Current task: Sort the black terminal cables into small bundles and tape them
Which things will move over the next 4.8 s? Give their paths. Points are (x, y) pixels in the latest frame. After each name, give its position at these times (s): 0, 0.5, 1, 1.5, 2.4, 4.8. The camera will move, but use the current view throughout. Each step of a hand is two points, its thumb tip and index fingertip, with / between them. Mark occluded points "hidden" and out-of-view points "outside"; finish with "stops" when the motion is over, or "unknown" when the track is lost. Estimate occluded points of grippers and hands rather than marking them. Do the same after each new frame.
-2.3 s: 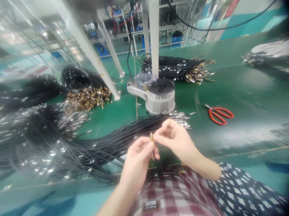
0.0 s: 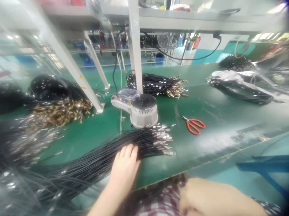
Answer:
small bundle of black terminal cables: hidden (127, 147) (134, 157) (136, 155) (109, 159) hidden
left hand: (134, 156)/(137, 147) (131, 154)/(137, 151) (140, 170)/(140, 176) (146, 162)/(146, 165) (135, 157)/(136, 156) unknown
right hand: (189, 210)/outside (164, 189)/(155, 188) (128, 158)/(131, 159) (139, 145)/(138, 140) (138, 146)/(138, 152) (130, 109)/(128, 111)

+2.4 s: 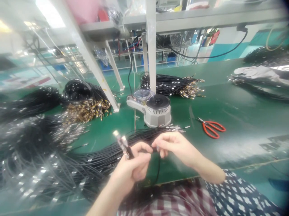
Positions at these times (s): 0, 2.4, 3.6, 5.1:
small bundle of black terminal cables: (128, 151) hidden (126, 158) (143, 160)
black cable with metal connector: (158, 159) hidden (140, 151) (155, 156)
piece of yellow tape: hidden hidden (155, 143) (171, 135)
right hand: (154, 142)/(154, 149) (145, 108)/(142, 110) (154, 131)/(151, 154) (157, 153)/(161, 146)

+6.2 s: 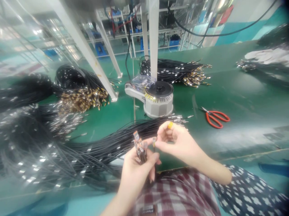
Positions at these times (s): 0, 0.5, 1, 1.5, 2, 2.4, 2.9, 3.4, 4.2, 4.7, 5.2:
small bundle of black terminal cables: (141, 152) (136, 148) (135, 147) (140, 148) (138, 147) (145, 144) (141, 149) (142, 148) (138, 145) (138, 146) (139, 148)
black cable with metal connector: hidden hidden hidden hidden hidden hidden (152, 147) (150, 144) (148, 143) (152, 143) (154, 144)
piece of yellow tape: (154, 145) (153, 144) (152, 144) (153, 145) (158, 150) hidden hidden hidden hidden hidden hidden
piece of yellow tape: (170, 125) (172, 125) (173, 123) (174, 124) (169, 124) (169, 119) (168, 122) (160, 149) (158, 140) (155, 142) (155, 143)
left hand: (158, 151)/(156, 141) (153, 145)/(152, 143) (154, 146)/(151, 150) (156, 149)/(151, 150) (157, 151)/(156, 152) (158, 148)/(163, 152) (159, 150)/(154, 150) (160, 149)/(157, 144) (154, 145)/(150, 140) (156, 147)/(154, 139) (157, 148)/(155, 139)
right hand: (156, 145)/(160, 137) (155, 145)/(161, 137) (154, 143)/(162, 134) (154, 143)/(168, 135) (159, 142)/(163, 132) (152, 138)/(159, 131) (155, 143)/(158, 133) (164, 172)/(166, 169) (158, 141)/(163, 134) (154, 145)/(159, 134) (155, 145)/(161, 134)

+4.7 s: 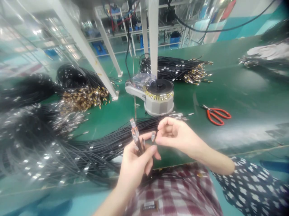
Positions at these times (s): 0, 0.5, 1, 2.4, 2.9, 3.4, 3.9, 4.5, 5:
small bundle of black terminal cables: (139, 143) (140, 145) (140, 147) (133, 140) (134, 140) (138, 143) (146, 138) (145, 140) (135, 137)
black cable with metal connector: (153, 140) (154, 141) (155, 142) (150, 149) (151, 146) (152, 145) hidden hidden hidden
black cable with metal connector: hidden hidden hidden hidden hidden hidden hidden (157, 142) (150, 138)
left hand: (157, 144)/(155, 136) (158, 145)/(156, 137) (158, 146)/(156, 137) (154, 143)/(146, 145) (154, 142)/(152, 148) (158, 148)/(155, 153) (162, 147)/(159, 146) (162, 144)/(158, 148) (157, 141)/(153, 147)
right hand: (155, 141)/(160, 131) (156, 142)/(161, 131) (156, 143)/(162, 132) (154, 139)/(163, 134) (152, 138)/(163, 134) (153, 144)/(162, 132) (156, 136)/(160, 129) (156, 138)/(157, 129) (175, 85)/(175, 91)

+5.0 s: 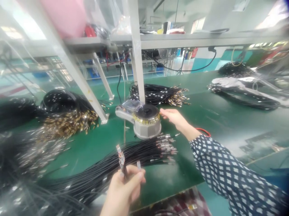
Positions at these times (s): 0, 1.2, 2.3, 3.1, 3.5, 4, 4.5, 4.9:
small bundle of black terminal cables: (123, 167) (123, 169) (125, 171) (123, 171) (121, 170) (127, 170) (126, 170) (139, 162)
piece of yellow tape: hidden (144, 162) (141, 168) (141, 168) (141, 167) (141, 167) hidden hidden
piece of yellow tape: hidden hidden hidden hidden hidden hidden (140, 164) (141, 158)
left hand: (145, 170)/(142, 177) (142, 171)/(139, 165) (143, 172)/(143, 166) (143, 173)/(138, 172) (143, 172)/(139, 176) (145, 172)/(141, 174) (145, 176)/(143, 184) (148, 173)/(150, 176)
right hand: (161, 110)/(161, 115) (145, 165)/(149, 168) (142, 168)/(146, 173) (143, 167)/(147, 174) (142, 167)/(144, 176) (142, 166)/(146, 174) (140, 172)/(143, 175) (145, 155)/(145, 157)

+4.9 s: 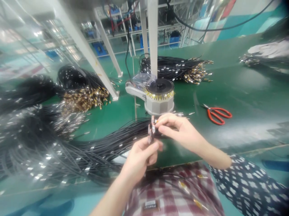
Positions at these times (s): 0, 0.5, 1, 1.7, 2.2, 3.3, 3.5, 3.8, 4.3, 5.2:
small bundle of black terminal cables: (151, 134) (136, 133) (138, 139) (140, 141) (141, 141) (140, 135) (138, 134) (137, 135) (145, 138) (141, 135)
black cable with metal connector: hidden (156, 142) (152, 138) (154, 140) (155, 139) (155, 148) (155, 148) (155, 148) (155, 144) (154, 140)
piece of yellow tape: (154, 131) (155, 125) (161, 130) (155, 139) (155, 140) (156, 142) (156, 141) (155, 142) (155, 142) (154, 139)
left hand: (160, 144)/(161, 146) (147, 135)/(150, 138) (156, 144)/(153, 144) (157, 145)/(153, 137) (157, 146)/(154, 137) (154, 138)/(154, 144) (153, 138)/(154, 143) (153, 138)/(153, 142) (159, 144)/(152, 140) (157, 142)/(153, 143)
right hand: (158, 128)/(157, 130) (157, 135)/(160, 137) (159, 135)/(168, 131) (155, 140)/(164, 136) (156, 140)/(164, 137) (162, 140)/(167, 139) (161, 139)/(169, 137) (157, 138)/(169, 134) (158, 139)/(168, 136) (155, 137)/(171, 133)

